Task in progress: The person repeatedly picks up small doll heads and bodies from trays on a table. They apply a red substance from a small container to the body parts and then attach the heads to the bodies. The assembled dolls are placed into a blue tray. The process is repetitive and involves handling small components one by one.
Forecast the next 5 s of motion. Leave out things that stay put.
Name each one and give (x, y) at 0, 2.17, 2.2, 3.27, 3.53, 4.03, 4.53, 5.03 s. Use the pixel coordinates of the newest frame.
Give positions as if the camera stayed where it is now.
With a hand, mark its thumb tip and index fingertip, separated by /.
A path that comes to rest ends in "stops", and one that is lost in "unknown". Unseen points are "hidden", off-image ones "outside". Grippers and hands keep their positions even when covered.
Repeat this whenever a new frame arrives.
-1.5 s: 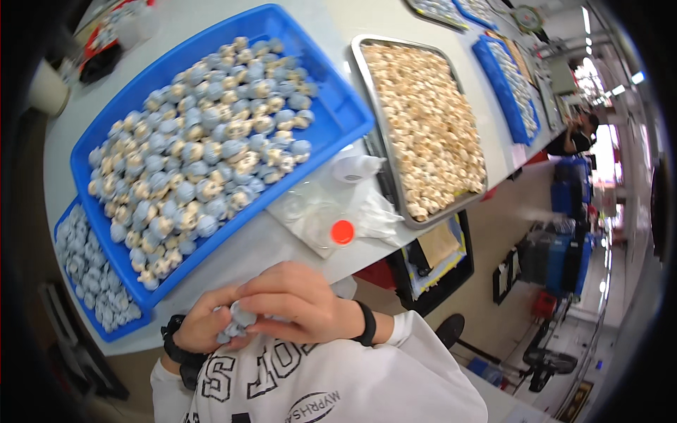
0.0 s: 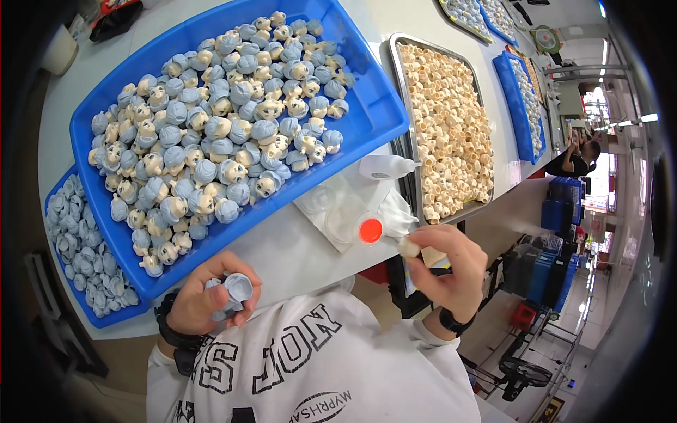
cream doll head: (408, 247) (378, 231) (378, 231) (375, 236) (378, 236) (377, 237) (377, 229) (378, 235)
left hand: (214, 291)/(254, 281) (227, 282)/(258, 269) stops
right hand: (411, 254)/(419, 236) (375, 234)/(389, 233) (373, 235)/(388, 233) (372, 239)/(383, 232) (373, 238)/(387, 233) (373, 238)/(385, 232) (373, 232)/(387, 227) (374, 237)/(386, 232)

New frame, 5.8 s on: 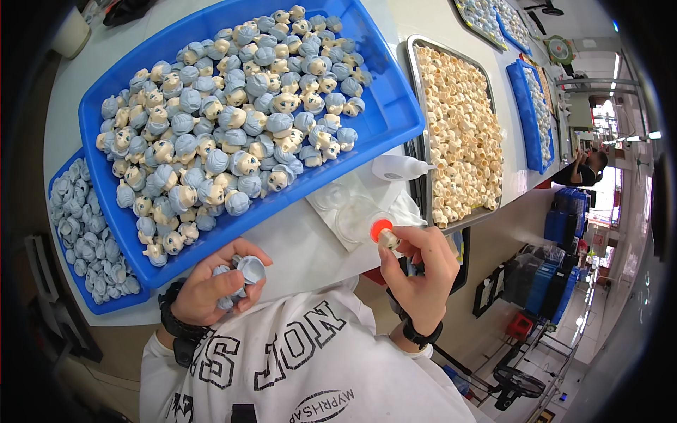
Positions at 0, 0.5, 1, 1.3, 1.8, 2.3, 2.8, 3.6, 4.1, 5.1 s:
bunch of light blue doll hair pieces: (239, 279) (248, 281) (269, 283) (267, 292) (264, 294) (267, 314) (250, 312) (244, 293) (251, 287) (254, 282)
cream doll head: (388, 240) (390, 240) (336, 308) (311, 306) (298, 297) (294, 297) (284, 319) hidden hidden hidden
cream doll head: hidden hidden hidden hidden hidden hidden hidden hidden (443, 188) (289, 311)
left hand: (236, 274)/(264, 261) (240, 279)/(274, 266) (276, 288)/(300, 274) (281, 301)/(301, 284) (281, 286)/(295, 295) (268, 285)/(306, 297) (267, 327)/(291, 303) (248, 286)/(279, 270) (263, 288)/(285, 267) (261, 264)/(291, 254)
right hand: (387, 248)/(399, 233) (389, 248)/(401, 232) (333, 308)/(348, 291) (312, 310)/(317, 291) (292, 315)/(297, 282) (277, 315)/(286, 275) (271, 344)/(269, 297) (448, 199)/(448, 185) (448, 195)/(449, 180) (295, 324)/(267, 288)

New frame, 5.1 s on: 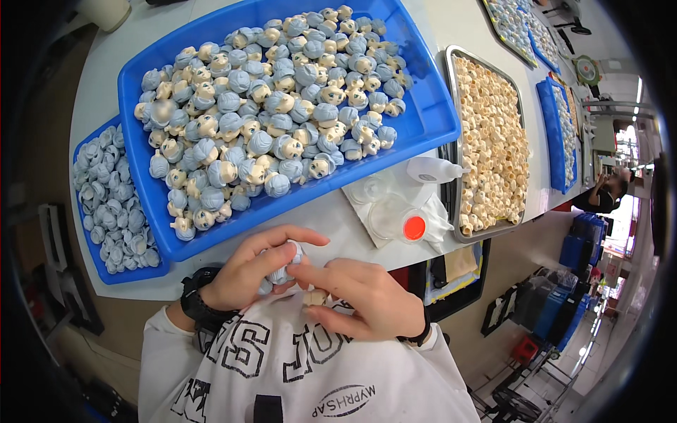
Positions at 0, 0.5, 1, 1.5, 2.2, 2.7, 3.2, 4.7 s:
bunch of light blue doll hair pieces: (281, 266) (276, 269) (278, 266) (279, 271) (276, 260) (275, 258) (275, 255) (284, 267)
cream doll head: (314, 298) (329, 283) (329, 281) (329, 280) (372, 288) (415, 231) (415, 229) (324, 277)
left hand: (292, 248)/(322, 243) (282, 236)/(318, 235) (283, 232)/(317, 232) (288, 243)/(318, 249) (275, 224)/(309, 226) (271, 225)/(302, 236) (273, 224)/(305, 237) (308, 279)/(324, 252)
right hand: (318, 313)/(297, 272) (332, 295)/(310, 251) (332, 298)/(306, 260) (330, 295)/(326, 254) (375, 298)/(382, 272) (417, 243)/(428, 223) (415, 243)/(423, 224) (329, 294)/(336, 270)

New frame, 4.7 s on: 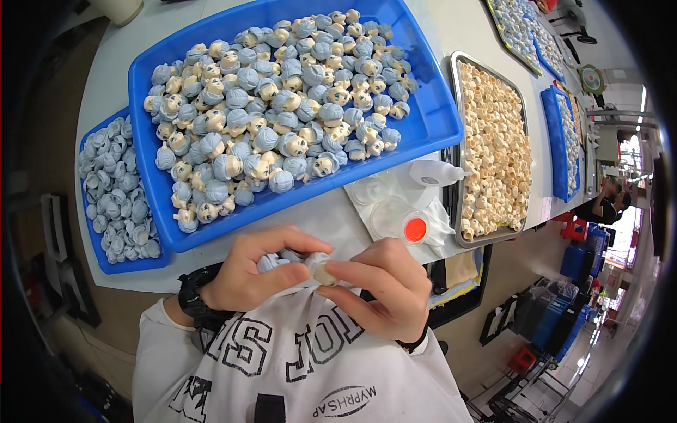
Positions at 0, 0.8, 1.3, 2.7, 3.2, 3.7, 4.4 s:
bunch of light blue doll hair pieces: (286, 262) (279, 273) (278, 268) (287, 259) (283, 280) (301, 265) (323, 247)
cream doll head: hidden hidden hidden (347, 294) (336, 276) hidden hidden
left hand: (309, 275)/(327, 250) (302, 285)/(320, 265) (279, 280)/(318, 251) (288, 228)/(322, 237) (297, 268)/(305, 286) (261, 276)/(258, 298) (335, 260)/(346, 252)
right hand: (330, 292)/(338, 267) (300, 300)/(320, 251) (477, 209)/(483, 201) (345, 310)/(337, 278) (330, 288)/(331, 249) (302, 237)/(309, 224) (342, 276)/(345, 265)

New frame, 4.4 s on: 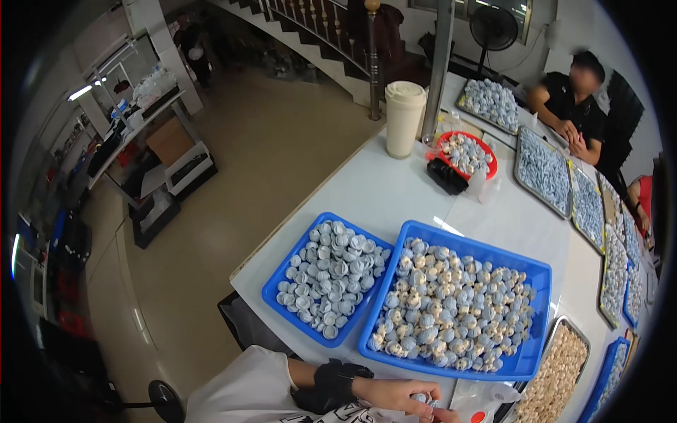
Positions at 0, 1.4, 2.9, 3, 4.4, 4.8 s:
bunch of light blue doll hair pieces: (424, 400) (405, 405) (411, 399) (411, 400) (399, 391) (396, 387)
cream doll head: hidden outside outside outside (404, 398) hidden
left hand: (428, 409)/(431, 409) (406, 415)/(409, 413) (414, 414)/(421, 406) (412, 417)/(422, 406) (408, 396)/(401, 405) (406, 364)/(390, 396)
right hand: (426, 419)/(433, 414) outside outside outside outside/(438, 414) outside

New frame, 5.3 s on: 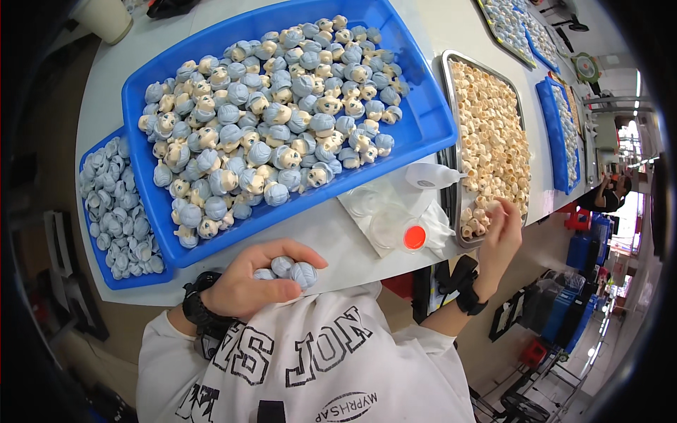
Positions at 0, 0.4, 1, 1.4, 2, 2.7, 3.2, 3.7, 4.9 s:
bunch of light blue doll hair pieces: (286, 273) (293, 271) (287, 270) (294, 265) (296, 270) (296, 265) (298, 276) (290, 278) (245, 271)
cream doll head: (493, 209) (343, 294) (322, 275) (369, 261) (419, 243) (418, 242) (418, 263) (331, 291) (226, 220)
left hand: (300, 289)/(318, 263) (298, 275)/(323, 259) (303, 279)/(322, 260) (301, 266)/(320, 257) (304, 270)/(322, 271) (300, 267)/(323, 261) (307, 291)/(328, 268) (312, 296)/(327, 272) (210, 238)/(270, 251)
right hand: (498, 207)/(497, 201) (344, 303)/(346, 280) (327, 289)/(324, 279) (383, 308)/(384, 298) (419, 255)/(428, 236) (419, 254)/(426, 237) (405, 278)/(422, 259) (339, 302)/(341, 281) (431, 276)/(455, 245)

